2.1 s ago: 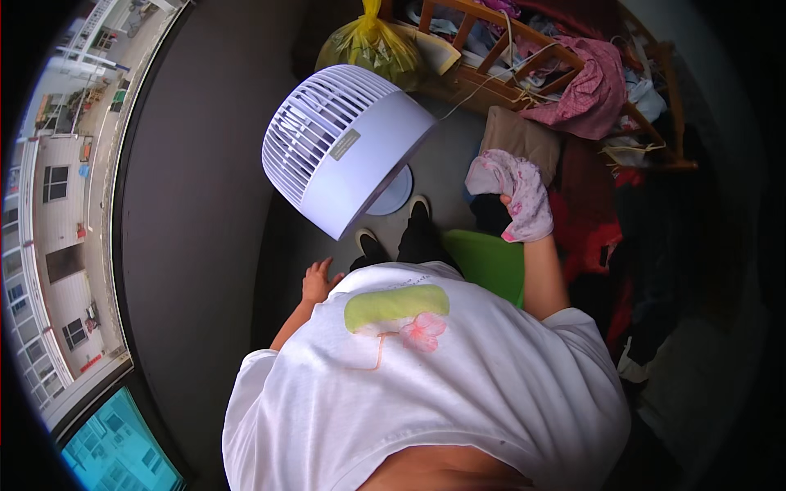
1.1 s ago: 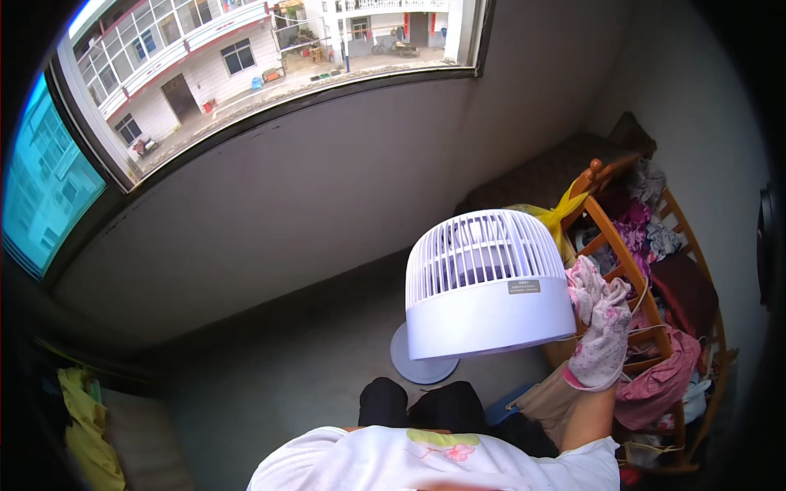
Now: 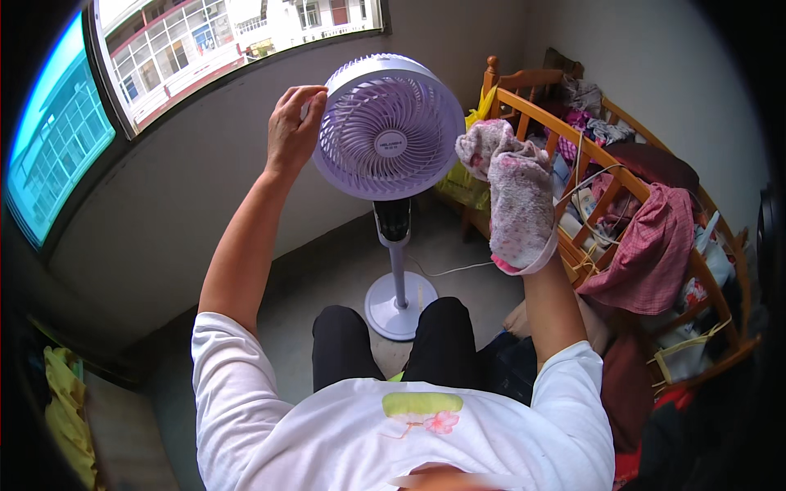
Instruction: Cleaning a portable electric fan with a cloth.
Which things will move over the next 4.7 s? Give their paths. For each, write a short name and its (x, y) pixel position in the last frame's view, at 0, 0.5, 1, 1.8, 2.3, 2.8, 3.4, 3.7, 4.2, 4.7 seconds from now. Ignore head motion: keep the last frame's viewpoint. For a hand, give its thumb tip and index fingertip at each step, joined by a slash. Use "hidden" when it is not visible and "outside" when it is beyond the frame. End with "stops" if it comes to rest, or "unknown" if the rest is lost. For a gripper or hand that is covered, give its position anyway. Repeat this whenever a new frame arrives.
pink and white patterned cloth: (516, 196) (415, 141) (453, 137) (377, 234) (387, 217) (349, 208) (341, 206) (399, 228) (384, 207) (371, 191)
left hand: (320, 95)/(325, 93) (344, 71)/(350, 67) (353, 76)/(352, 67) (346, 70)/(339, 62) (346, 72)/(341, 65) (345, 73)/(340, 66) (349, 72)/(343, 66) (348, 70)/(344, 62) (342, 69)/(339, 59) (348, 72)/(343, 62)
right hand: (544, 161)/(514, 142) (387, 112)/(393, 90) (457, 114)/(456, 85) (382, 228)/(383, 198) (395, 219)/(389, 190) (361, 217)/(349, 191) (354, 217)/(344, 191) (410, 220)/(409, 187) (391, 209)/(394, 172) (382, 192)/(377, 156)

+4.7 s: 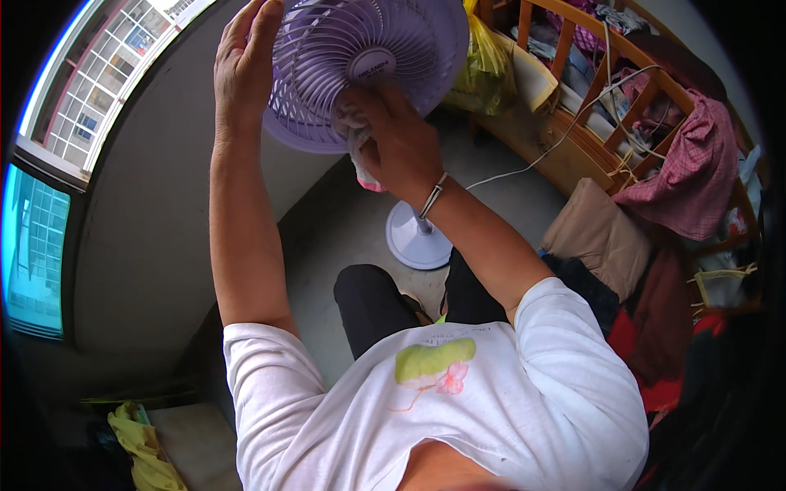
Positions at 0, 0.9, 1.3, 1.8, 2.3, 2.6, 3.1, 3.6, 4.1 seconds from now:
pink and white patterned cloth: (357, 141) (428, 125) (405, 121) (389, 131) (386, 151) (421, 132) (387, 133) (352, 178) (365, 133)
left hand: (269, 1)/outside outside outside outside outside (310, 4)/outside (297, 8)/outside (287, 10)/(271, 0) (270, 8)/outside
right hand: (373, 138)/(351, 95) (413, 59)/(397, 36) (405, 70)/(375, 49) (401, 74)/(375, 57) (395, 118)/(368, 108) (418, 79)/(394, 57) (391, 97)/(368, 69) (356, 162)/(332, 138) (357, 158)/(330, 140)

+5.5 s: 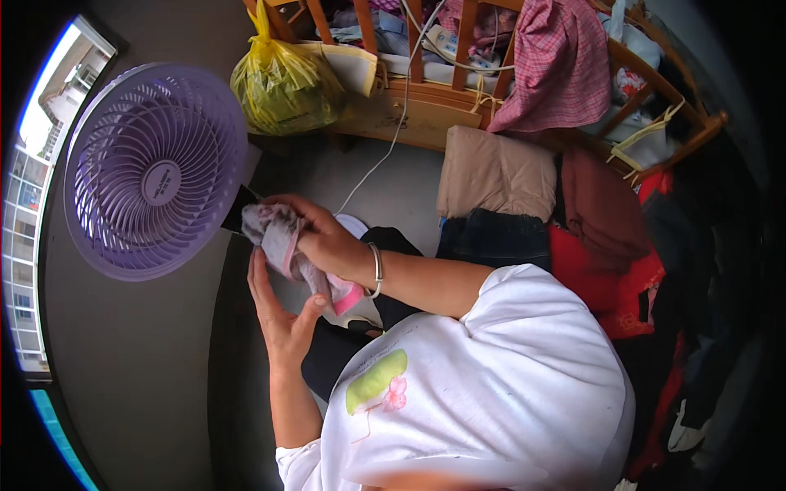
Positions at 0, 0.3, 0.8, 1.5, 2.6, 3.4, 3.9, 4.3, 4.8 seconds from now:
pink and white patterned cloth: (289, 245) (289, 295) (278, 300) (316, 306) (267, 314) (256, 359) (301, 457) (367, 474) outside
left hand: (299, 295)/(253, 258) (245, 299)/(254, 284) (200, 317)/(216, 305) (337, 294)/(311, 250) (237, 320)/(260, 295) (232, 381)/(245, 361) outside/(303, 474) outside/(386, 490) outside
right hand: (293, 233)/(265, 202) (292, 270)/(272, 244) (287, 293)/(280, 270) (311, 265)/(301, 253) (402, 281)/(400, 277) (362, 91)/(361, 94) (290, 239)/(290, 239) (236, 317)/(236, 316) (309, 437)/(310, 437)

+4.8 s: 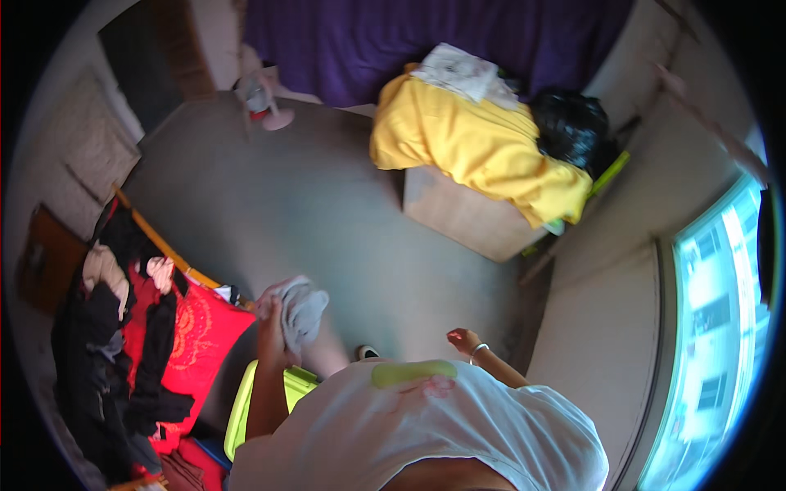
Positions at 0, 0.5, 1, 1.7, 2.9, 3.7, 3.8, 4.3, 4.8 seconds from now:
pink and white patterned cloth: (301, 312) (282, 219) (213, 253) (186, 138) (168, 101) (171, 101) (174, 100) (182, 99) (185, 93)
left hand: (275, 294)/(286, 285) (262, 206)/(270, 211) (192, 247)/(202, 251) (173, 133)/(178, 139) (160, 98)/(163, 103) (168, 97)/(172, 103) (170, 96)/(173, 102) (182, 96)/(182, 103) (190, 92)/(189, 97)
right hand: (447, 338)/(448, 335) (447, 287)/(447, 291) (314, 180)/(318, 183) (318, 176)/(321, 179) (246, 135)/(247, 139) (246, 81)/(247, 84) (249, 81)/(251, 84) (250, 109)/(251, 111) (253, 131)/(254, 135)

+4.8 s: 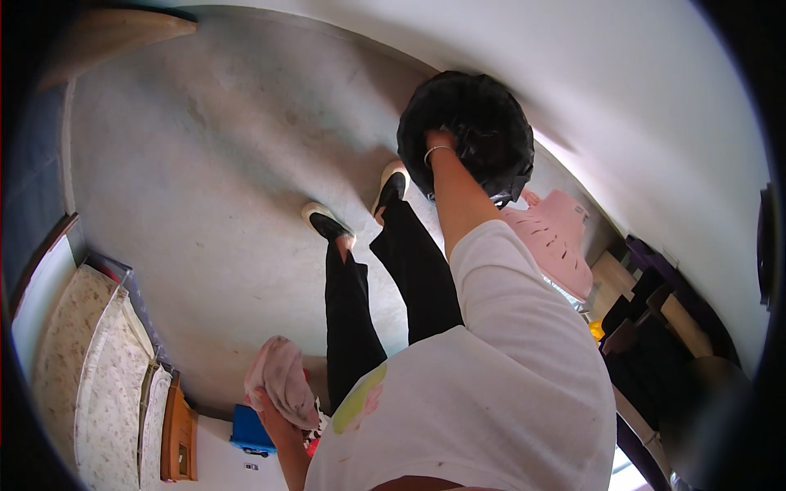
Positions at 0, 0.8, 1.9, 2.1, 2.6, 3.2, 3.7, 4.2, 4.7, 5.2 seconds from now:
pink and white patterned cloth: (282, 378) (282, 352) (495, 464) (510, 461) (475, 468) (509, 459) (532, 440) (538, 437) (555, 425) (553, 422)
flat wooden stick: hidden (456, 122) (490, 437) (493, 441) (472, 456) hidden hidden hidden hidden hidden
left hand: (309, 373)/(288, 346) (251, 362)/(262, 342) (499, 481)/(506, 448) (514, 470)/(520, 451) (480, 482)/(486, 479) (517, 463)/(522, 460) (538, 440)/(537, 437) (549, 430)/(548, 430) (561, 423)/(561, 423) (557, 421)/(557, 420)
right hand: (429, 134)/(428, 137) (457, 134)/(452, 135) (483, 444)/(481, 435) (479, 447)/(478, 440) (465, 459)/(469, 452) (503, 461)/(501, 456) (521, 447)/(524, 447) (533, 439)/(535, 440) (546, 432)/(546, 432) (545, 426)/(545, 426)

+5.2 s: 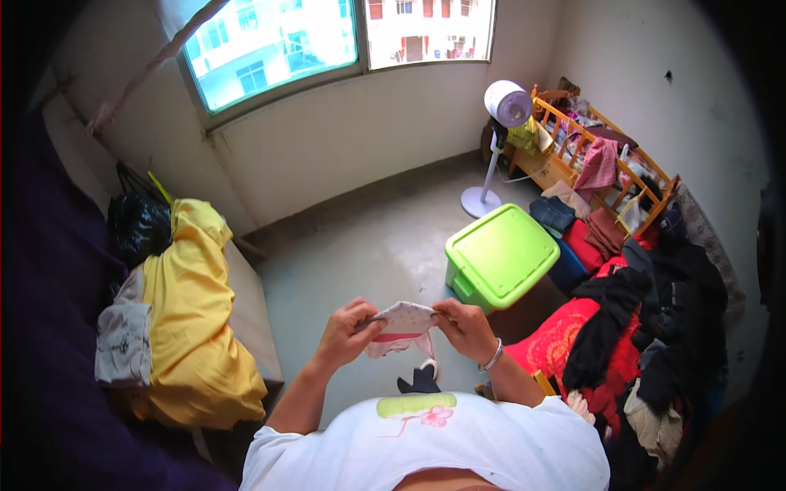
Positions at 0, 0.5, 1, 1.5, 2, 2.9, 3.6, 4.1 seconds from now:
pink and white patterned cloth: (400, 329) (379, 221) (393, 153) (415, 118) (437, 107) (442, 100) stops
left hand: (383, 325)/(382, 322) (374, 213)/(372, 212) (393, 147)/(394, 150) (418, 117)/(419, 118) (435, 106)/(438, 107) (441, 98)/(443, 101) stops
right hand: (434, 320)/(433, 313) (403, 213)/(401, 209) (406, 156)/(406, 154) (424, 117)/(424, 116) (443, 106)/(444, 106) (448, 99)/(449, 100) stops

